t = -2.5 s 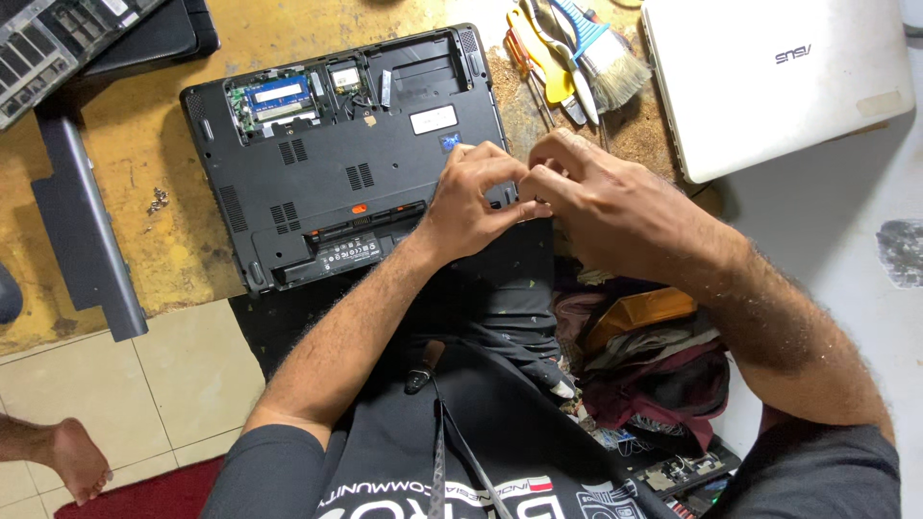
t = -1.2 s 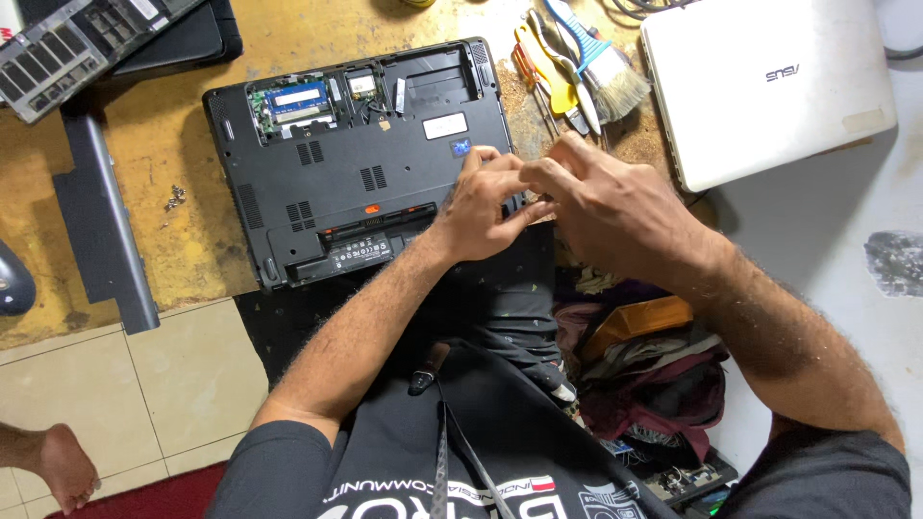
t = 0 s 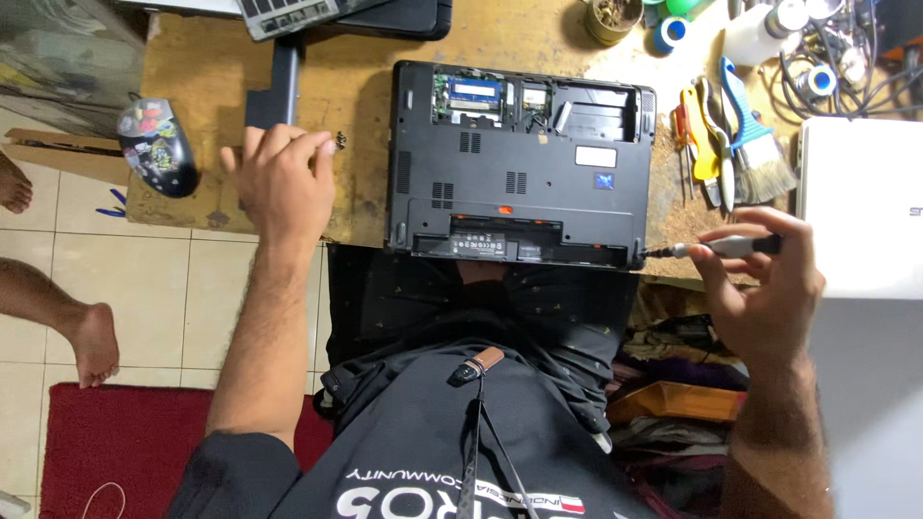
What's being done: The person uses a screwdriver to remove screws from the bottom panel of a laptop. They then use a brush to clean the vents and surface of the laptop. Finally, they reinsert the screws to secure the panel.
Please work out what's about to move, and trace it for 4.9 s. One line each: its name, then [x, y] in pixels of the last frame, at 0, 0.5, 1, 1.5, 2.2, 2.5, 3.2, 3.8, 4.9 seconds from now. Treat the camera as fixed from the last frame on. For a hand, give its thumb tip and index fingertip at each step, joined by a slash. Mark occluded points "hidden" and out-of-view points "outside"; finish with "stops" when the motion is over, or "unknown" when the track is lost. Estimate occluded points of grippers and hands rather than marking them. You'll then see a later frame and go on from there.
grey and black precision screwdriver: [721, 248] [676, 243] [648, 246] [643, 252] [569, 220] [542, 213] [552, 213] [530, 216] [493, 213]
left hand: [333, 139]/[326, 132] [333, 130]/[332, 145] [344, 129]/[335, 138] [313, 129]/[311, 124] [404, 192]/[411, 206] [451, 214]/[447, 206] [466, 214]/[466, 211] [452, 219]/[477, 183] [447, 237]/[480, 202]
right hand: [693, 247]/[739, 219] [652, 245]/[693, 218] [628, 248]/[666, 219] [627, 257]/[664, 224] [562, 220]/[613, 187] [545, 215]/[595, 197] [556, 216]/[607, 207] [514, 221]/[530, 197] [480, 224]/[478, 207]

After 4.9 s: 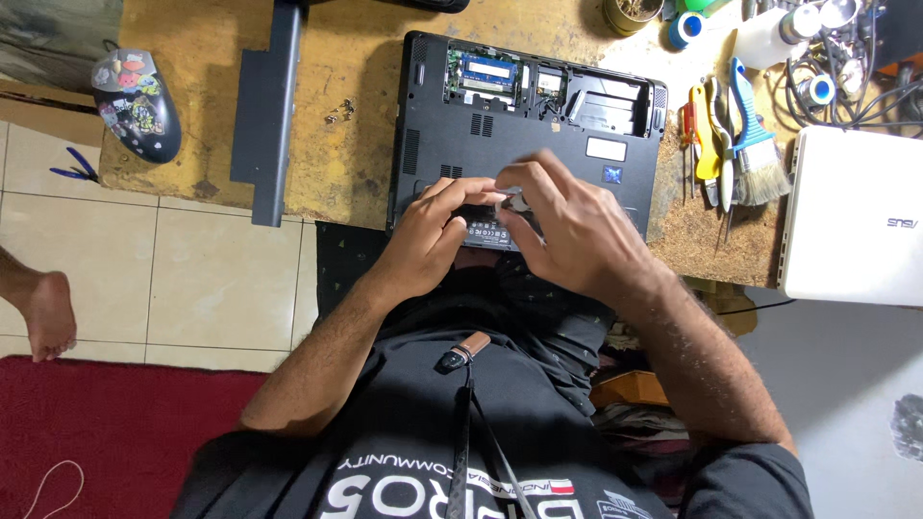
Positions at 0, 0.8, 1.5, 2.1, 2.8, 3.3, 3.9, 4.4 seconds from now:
grey and black precision screwdriver: [513, 200] [511, 202] [510, 203] [507, 206] [505, 205] [529, 201] [507, 214] [454, 226]
left hand: [460, 223]/[496, 188] [513, 206]/[505, 209] [342, 127]/[326, 113] [329, 99]/[323, 116] [432, 182]/[427, 190] [437, 208]/[431, 206] [421, 208]/[422, 208] [381, 227]/[422, 212]
right hand: [500, 211]/[499, 193] [513, 203]/[515, 201] [511, 207]/[497, 186] [515, 205]/[491, 182] [513, 203]/[485, 181] [513, 206]/[553, 179] [493, 218]/[528, 211] [446, 232]/[450, 207]

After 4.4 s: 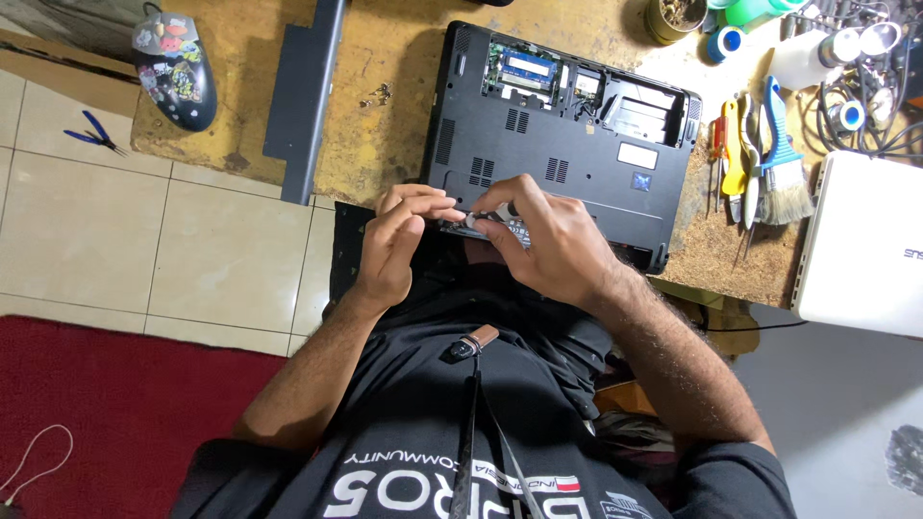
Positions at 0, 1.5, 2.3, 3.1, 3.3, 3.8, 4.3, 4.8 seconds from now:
grey and black precision screwdriver: [487, 218] hidden hidden hidden [480, 214] [601, 209] [627, 225] [644, 234]
left hand: [415, 213]/[454, 202] [399, 158]/[413, 146] [380, 96]/[388, 102] [437, 169]/[445, 178] [442, 169]/[446, 169] [502, 199]/[494, 197] [525, 209]/[520, 211] [542, 224]/[533, 223]
right hand: [479, 223]/[486, 199] [453, 230]/[465, 226] [470, 212]/[433, 190] [465, 231]/[444, 206] [463, 227]/[454, 175] [603, 205]/[642, 200] [623, 226]/[666, 213] [640, 232]/[685, 216]

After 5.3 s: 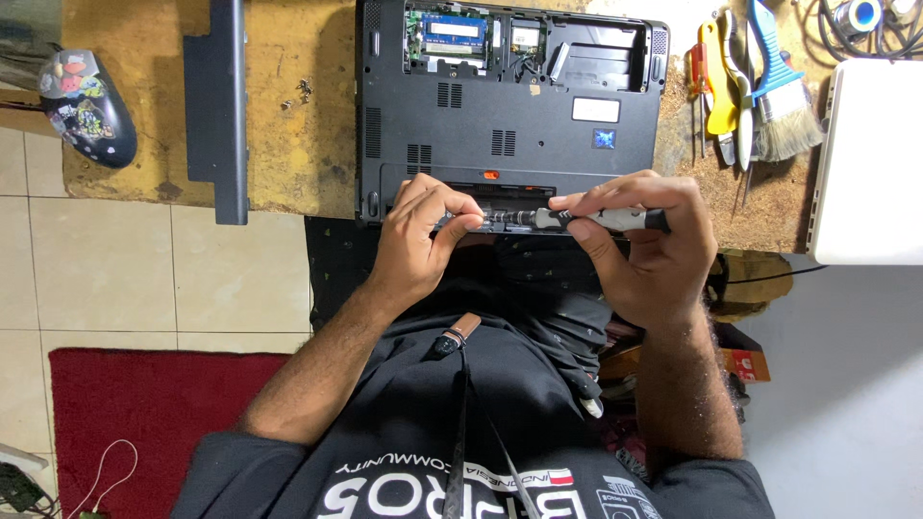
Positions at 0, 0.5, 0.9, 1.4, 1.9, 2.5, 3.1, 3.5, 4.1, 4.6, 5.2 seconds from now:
grey and black precision screwdriver: [574, 219] [549, 220] [502, 227] [497, 228] hidden hidden hidden hidden hidden [615, 155] [618, 148]
left hand: [480, 216]/[475, 216] [498, 238]/[495, 226] [487, 234]/[488, 226] [489, 234]/[490, 227] [490, 231]/[490, 224] [489, 232]/[489, 225] [492, 233]/[491, 227] [490, 232]/[488, 226] [490, 232]/[488, 226] [410, 171]/[408, 169] [293, 94]/[288, 103]
right hand: [572, 219]/[613, 197] [529, 216]/[531, 210] [504, 222]/[505, 224] [508, 232]/[515, 226] [506, 233]/[522, 238] [505, 232]/[509, 227] [501, 235]/[475, 208] [497, 237]/[482, 222] [497, 239]/[481, 211] [611, 147]/[660, 108] [628, 138]/[670, 124]

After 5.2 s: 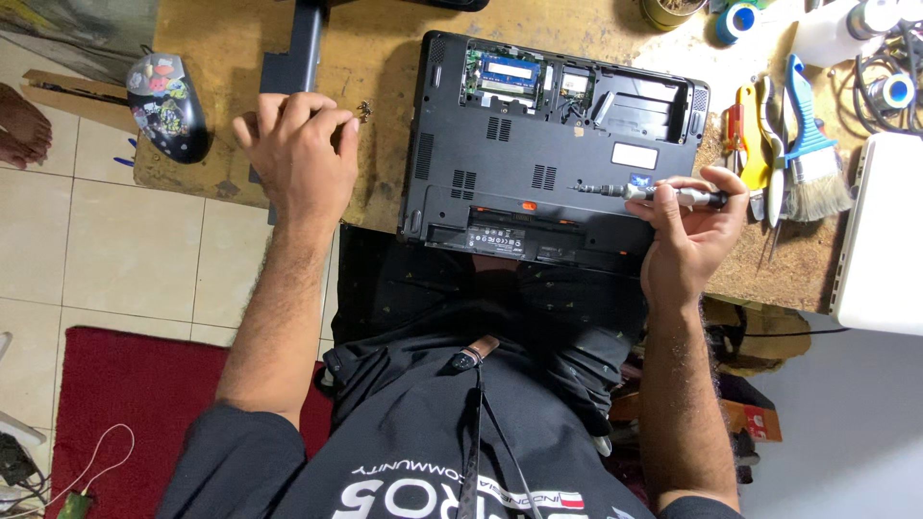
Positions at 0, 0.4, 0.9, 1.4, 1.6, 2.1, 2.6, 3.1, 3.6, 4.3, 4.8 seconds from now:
grey and black precision screwdriver: [652, 193] [657, 192] [628, 208] [628, 213] [635, 216] [676, 253] [713, 272] [705, 275] [695, 275] stops
left hand: [353, 113]/[348, 121] [397, 123]/[398, 126] [544, 213]/[545, 204] [542, 213]/[544, 208] [547, 218]/[548, 211] [549, 247]/[549, 234] [558, 262]/[553, 259] stops
right hand: [663, 186]/[705, 177] [664, 189]/[722, 170] [646, 210]/[695, 189] [630, 214]/[682, 191] [633, 219]/[684, 199] [663, 253]/[709, 234] [700, 267]/[732, 259] [679, 274]/[694, 259] [688, 267]/[691, 260] [675, 278]/[682, 256] [679, 281]/[682, 253]

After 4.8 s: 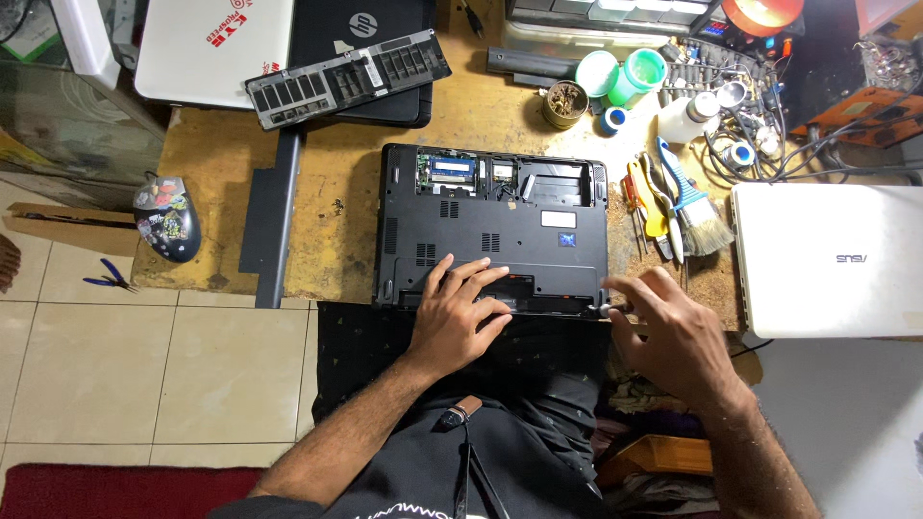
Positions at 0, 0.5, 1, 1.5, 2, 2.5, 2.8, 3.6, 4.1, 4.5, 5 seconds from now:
grey and black precision screwdriver: [614, 307] [616, 307] [629, 312] [572, 241] [560, 264] [568, 241] [553, 249] [556, 237] [545, 242] [541, 239] [453, 147]
black upside-down laptop with open bays: [492, 231] [492, 231] [492, 231] [492, 229] [495, 237] [493, 250] stops
left hand: [511, 315]/[503, 310] [511, 315]/[503, 309] [509, 319]/[506, 311] [413, 285]/[396, 247] [405, 302]/[405, 263] [351, 256]/[351, 243] [324, 230]/[313, 216] [459, 238]/[458, 254] [477, 250]/[472, 250] [475, 255]/[470, 256] [414, 191]/[407, 189]
right hand: [608, 313]/[606, 290] [608, 305]/[611, 294] [620, 315]/[622, 296] [578, 251]/[588, 239] [575, 273]/[583, 259] [586, 250]/[591, 244] [568, 257]/[575, 250] [573, 229]/[584, 229] [561, 235]/[585, 225] [543, 236]/[569, 226] [442, 152]/[454, 140]

